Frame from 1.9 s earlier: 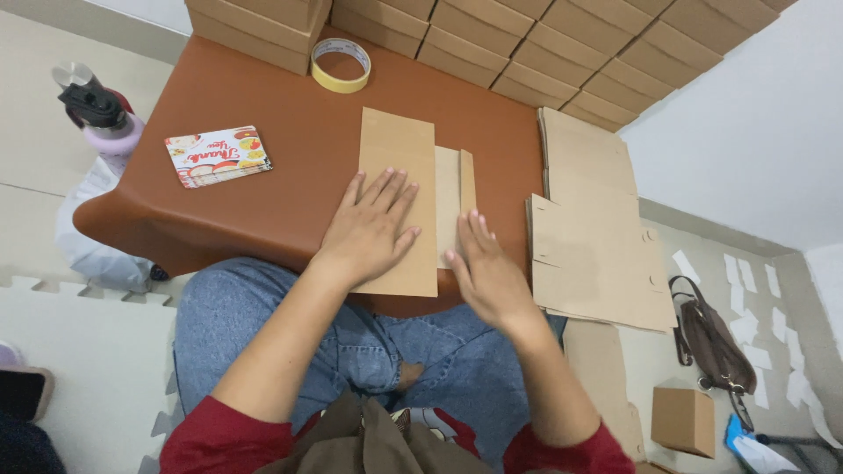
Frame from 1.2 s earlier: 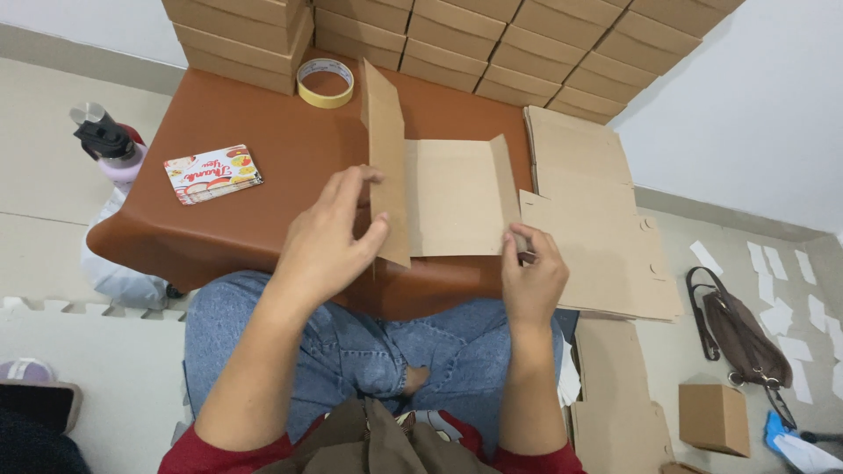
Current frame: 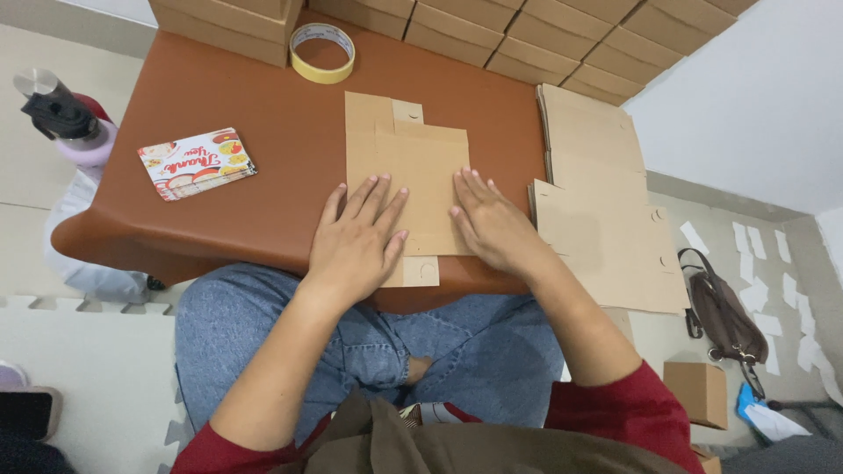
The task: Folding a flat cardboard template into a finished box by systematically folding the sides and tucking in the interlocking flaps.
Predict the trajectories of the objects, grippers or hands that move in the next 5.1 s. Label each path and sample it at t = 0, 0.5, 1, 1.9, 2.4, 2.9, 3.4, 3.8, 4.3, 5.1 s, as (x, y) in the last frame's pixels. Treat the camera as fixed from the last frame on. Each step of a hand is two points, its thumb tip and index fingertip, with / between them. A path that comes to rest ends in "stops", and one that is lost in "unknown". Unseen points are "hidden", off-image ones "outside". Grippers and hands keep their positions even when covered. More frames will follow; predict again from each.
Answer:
brown cardboard box template: (408, 184) (405, 186) (412, 190) (434, 161) (442, 167) (449, 166) (448, 170) (436, 169) (431, 168) (417, 171)
left hand: (406, 235)/(404, 194) (406, 228)/(401, 177) (403, 251)/(398, 191) (395, 227)/(405, 208) (439, 297)/(439, 261) (457, 285)/(467, 247) (454, 271)/(457, 254) (459, 256)/(455, 227) (461, 260)/(451, 216) (463, 263)/(448, 222)
right hand: (456, 211)/(459, 178) (427, 218)/(445, 164) (492, 207)/(498, 208) (519, 239)/(513, 228) (500, 288)/(503, 273) (439, 324)/(457, 294) (475, 266)/(464, 236) (462, 252)/(507, 220) (474, 264)/(461, 220) (455, 194)/(462, 153)

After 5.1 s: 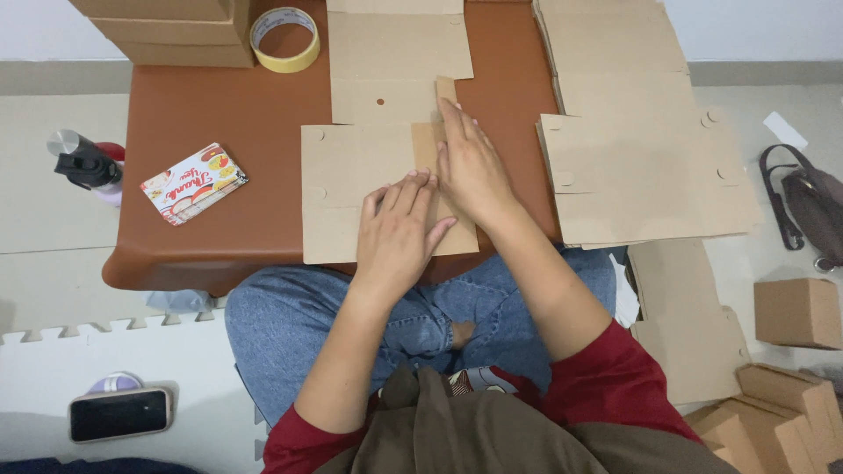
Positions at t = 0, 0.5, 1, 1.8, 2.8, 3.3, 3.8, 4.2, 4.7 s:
brown cardboard box template: (393, 132) (391, 130) (389, 131) (387, 129) (398, 152) (397, 153) (400, 156) stops
left hand: (459, 220)/(436, 180) (456, 216)/(429, 172) (454, 216)/(429, 172) (451, 215)/(426, 173) (352, 294)/(282, 268) (390, 267)/(386, 226) (385, 250)/(306, 199) (387, 248)/(395, 206) (378, 177)/(355, 117)
right hand: (444, 147)/(440, 99) (444, 89)/(460, 53) (444, 87)/(435, 41) (408, 69)/(434, 46) (445, 277)/(440, 229) (445, 276)/(443, 233) stops

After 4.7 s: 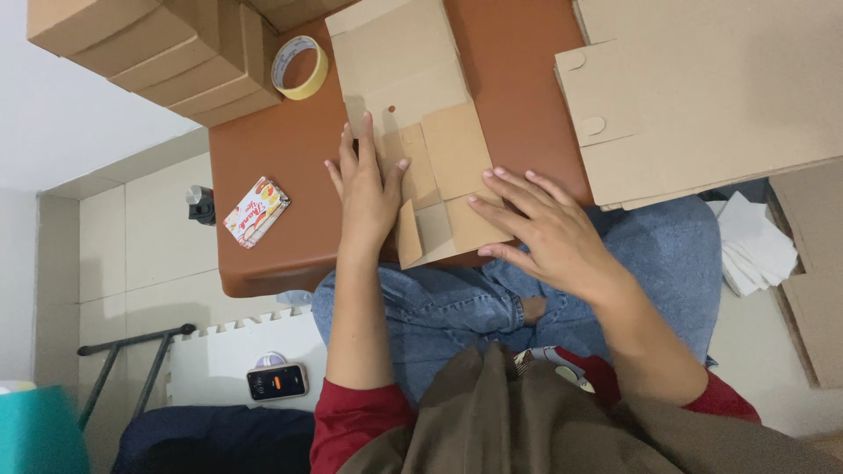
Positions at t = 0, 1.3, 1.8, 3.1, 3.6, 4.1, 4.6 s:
brown cardboard box template: (415, 132) (427, 142) (430, 144) (465, 133) (466, 129) (382, 159) (389, 167)
left hand: (403, 162)/(366, 112) (394, 121)/(366, 82) (382, 72)/(358, 52) (359, 42)/(354, 32) (345, 61)/(343, 40) (276, 215)/(246, 180) (476, 193)/(464, 154)
right hand: (481, 252)/(472, 205) (497, 253)/(502, 237) (509, 260)/(499, 236) (592, 210)/(560, 208) (600, 206)/(566, 196) (527, 71)/(517, 90) (555, 202)/(546, 164)

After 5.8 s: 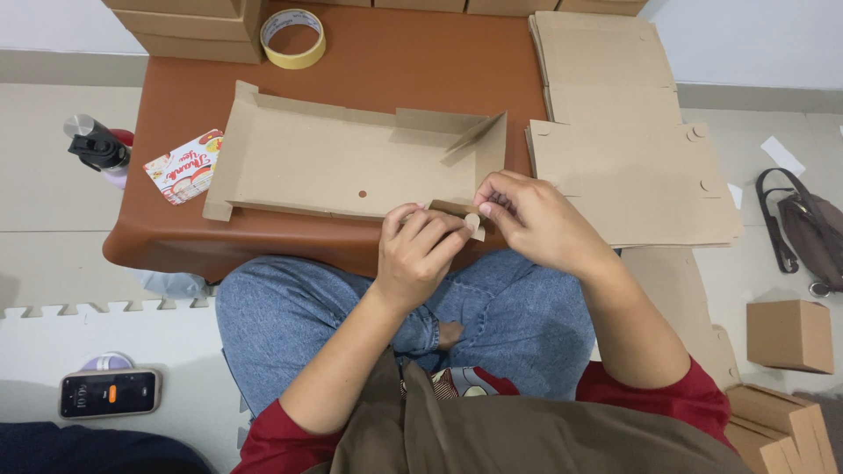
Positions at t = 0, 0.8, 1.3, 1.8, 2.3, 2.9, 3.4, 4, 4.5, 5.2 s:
brown cardboard box template: (369, 158) (367, 158) (366, 159) (366, 157) (395, 171) (417, 148) stops
left hand: (466, 229)/(466, 235) (467, 224)/(460, 235) (471, 217)/(462, 225) (472, 226)/(474, 216) (471, 251)/(480, 257) (395, 269)/(393, 244) (379, 241)/(371, 245) (382, 234)/(379, 242) (381, 234)/(378, 242) (387, 247)/(390, 236)
right hand: (488, 211)/(486, 219) (488, 210)/(486, 217) (484, 204)/(477, 214) (488, 203)/(489, 212) (523, 146)/(501, 153) (449, 236)/(444, 232) (407, 248)/(413, 251) (401, 244)/(407, 255) (398, 245)/(404, 255) (403, 233)/(400, 218)

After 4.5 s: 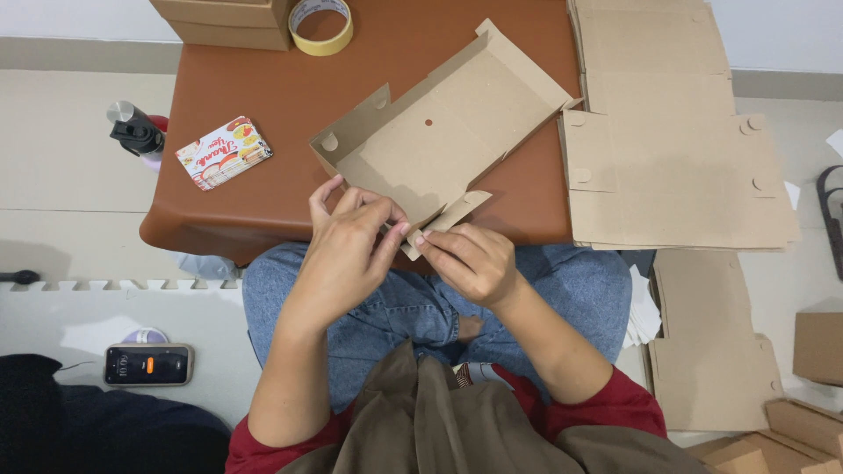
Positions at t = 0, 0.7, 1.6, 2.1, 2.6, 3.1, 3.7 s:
brown cardboard box template: (443, 141) (444, 138) (439, 137) (405, 149) (423, 161) (412, 164) (417, 156)
left hand: (404, 227)/(401, 235) (410, 241)/(414, 229) (441, 220)/(429, 197) (436, 210)/(440, 220) (406, 229)/(405, 198) (380, 240)/(380, 228) (363, 180)/(357, 115)
right hand: (421, 239)/(426, 249) (427, 227)/(424, 212) (515, 179)/(499, 153) (469, 184)/(476, 175) (490, 198)/(487, 199) (470, 191)/(455, 183) (461, 184)/(461, 186)

